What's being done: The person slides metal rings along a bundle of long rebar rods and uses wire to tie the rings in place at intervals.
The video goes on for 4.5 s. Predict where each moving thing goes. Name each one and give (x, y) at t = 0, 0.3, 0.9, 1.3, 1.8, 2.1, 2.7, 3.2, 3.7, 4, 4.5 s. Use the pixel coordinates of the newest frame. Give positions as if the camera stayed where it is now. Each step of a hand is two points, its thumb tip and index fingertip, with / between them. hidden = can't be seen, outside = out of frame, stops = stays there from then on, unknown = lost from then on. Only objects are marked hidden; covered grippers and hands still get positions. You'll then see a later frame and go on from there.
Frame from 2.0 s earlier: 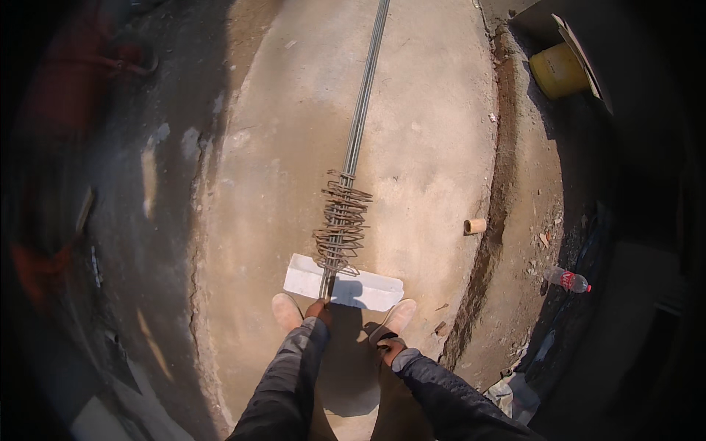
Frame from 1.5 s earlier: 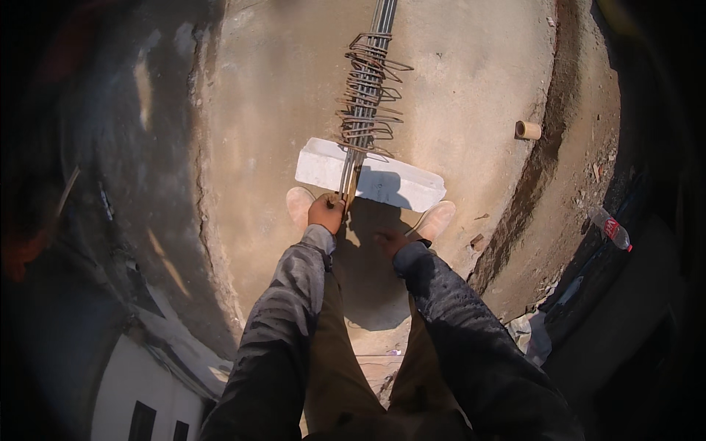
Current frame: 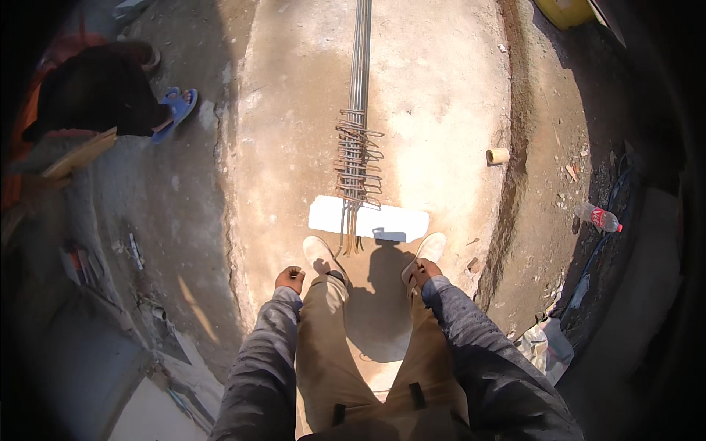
left hand: (304, 272)/(300, 270) (256, 296)/(253, 292) (273, 317)/(272, 315) (252, 305)/(253, 302) (190, 305)/(192, 303) (185, 337)/(187, 336) (97, 183)/(101, 181) (116, 67)/(120, 69) (147, 18)/(150, 19) outside unknown
right hand: (415, 268)/(418, 261) (487, 265)/(488, 258) (503, 324)/(505, 322) (516, 313)/(516, 310) (445, 337)/(447, 332) (399, 328)/(401, 326) (324, 273)/(328, 267) (352, 124)/(351, 131) outside outside outside

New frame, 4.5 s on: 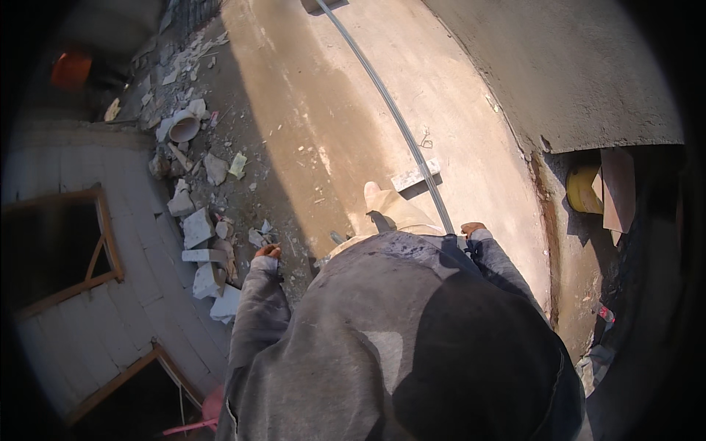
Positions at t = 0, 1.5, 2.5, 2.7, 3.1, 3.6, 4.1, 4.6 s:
bundle of long rebar rods: (395, 112) (339, 12) outside outside outside stops
left hand: (278, 246)/(276, 243) (241, 39)/(242, 33) (235, 7)/(236, 12) (234, 4)/(235, 8) outside outside stops
right hand: (462, 227)/(461, 228) (345, 31)/(349, 33) outside outside outside outside stops

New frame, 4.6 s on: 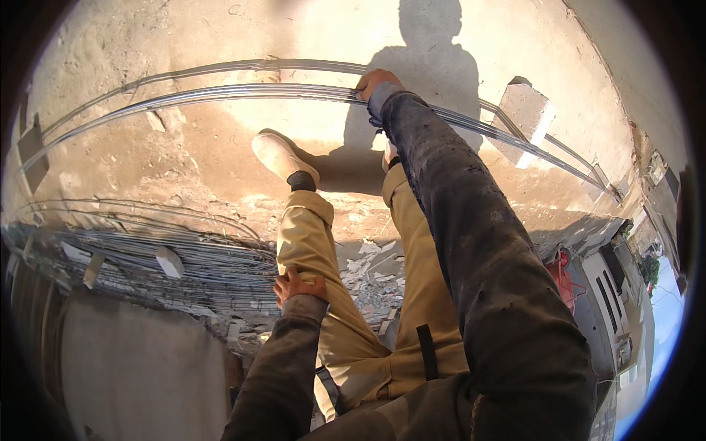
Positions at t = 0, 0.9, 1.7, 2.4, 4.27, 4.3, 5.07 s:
bundle of long rebar rods: (325, 93) (178, 95) (105, 120) (59, 145) (38, 167) (38, 167) (44, 169)
left hand: (317, 281)/(292, 270) (268, 270)/(257, 259) (133, 303)/(136, 297) (64, 291)/(67, 287) (32, 170)/(33, 167) (32, 170)/(33, 167) (40, 191)/(40, 188)
right hand: (355, 99)/(355, 92) (246, 88)/(256, 80) (135, 110)/(149, 109) (71, 139)/(74, 138) (44, 150)/(48, 144) (44, 151)/(48, 146) (38, 136)/(43, 132)

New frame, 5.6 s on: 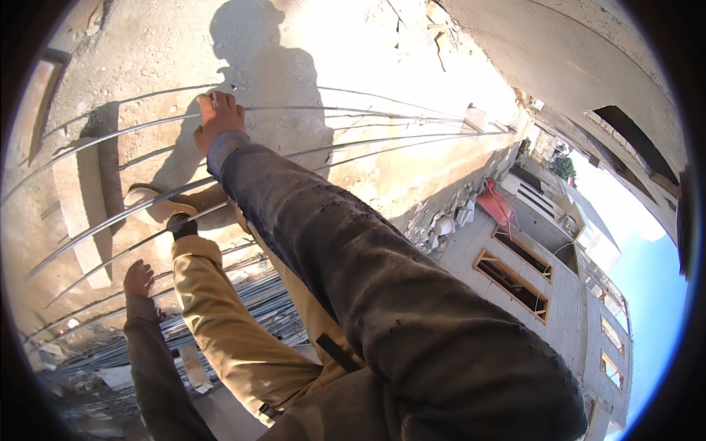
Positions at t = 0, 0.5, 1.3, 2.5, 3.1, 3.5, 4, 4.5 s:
left hand: (139, 265)/(141, 259) (111, 323)/(108, 309) (430, 212)/(420, 200) (498, 157)/(495, 152) (505, 152)/(501, 149) (526, 144)/(524, 141) (519, 138)/(517, 136) (536, 142)/(535, 140)
right hand: (202, 128)/(203, 102) (420, 258)/(424, 244) (340, 313)/(339, 308) (462, 235)/(459, 233) (482, 226)/(478, 224) (489, 202)/(485, 202) (509, 188)/(507, 188) (510, 176)/(508, 176)

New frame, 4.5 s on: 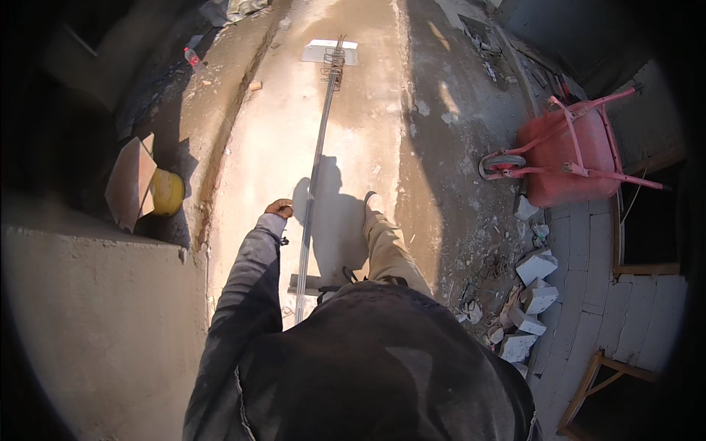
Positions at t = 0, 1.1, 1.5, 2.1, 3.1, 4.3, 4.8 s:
bunch of rectangular metal rings: (334, 68) (334, 68) (342, 74) (343, 74) (344, 74) (345, 80) (343, 81)
left hand: (292, 209)/(292, 201) (361, 111)/(345, 118) (379, 107)/(367, 121) (384, 107)/(372, 121) stops
right hand: (437, 322)/(439, 318) (382, 76)/(380, 78) (345, 80)/(343, 76) (341, 85)/(343, 78) (340, 88)/(342, 87) (347, 92)/(349, 93) (340, 94)/(344, 97)

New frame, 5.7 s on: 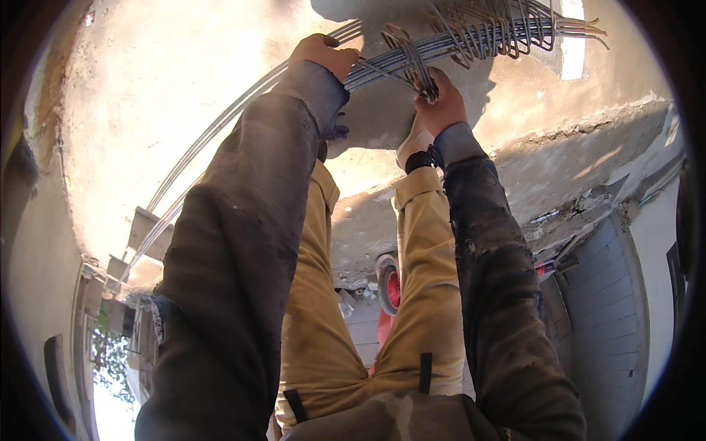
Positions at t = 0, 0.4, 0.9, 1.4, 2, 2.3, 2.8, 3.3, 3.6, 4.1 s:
bunch of rectangular metal rings: (414, 63) (388, 62) (383, 62) (394, 60) (393, 60) (390, 63) (393, 60) (385, 64) (379, 53) (394, 66)
left hand: (354, 51)/(337, 51) (378, 36)/(366, 32) (354, 34)/(354, 39) (374, 40)/(347, 34) (403, 54)/(362, 22) (395, 42)/(359, 18) (380, 31)/(349, 19) (374, 28)/(356, 24) (368, 28)/(351, 27) (365, 29)/(355, 26)
right hand: (417, 94)/(421, 74) (401, 85)/(399, 78) (403, 77)/(414, 70) (447, 49)/(454, 42) (418, 83)/(422, 82) (413, 76)/(419, 75) (402, 88)/(403, 76) (390, 48)/(391, 37) (379, 46)/(385, 40) (417, 113)/(419, 107)

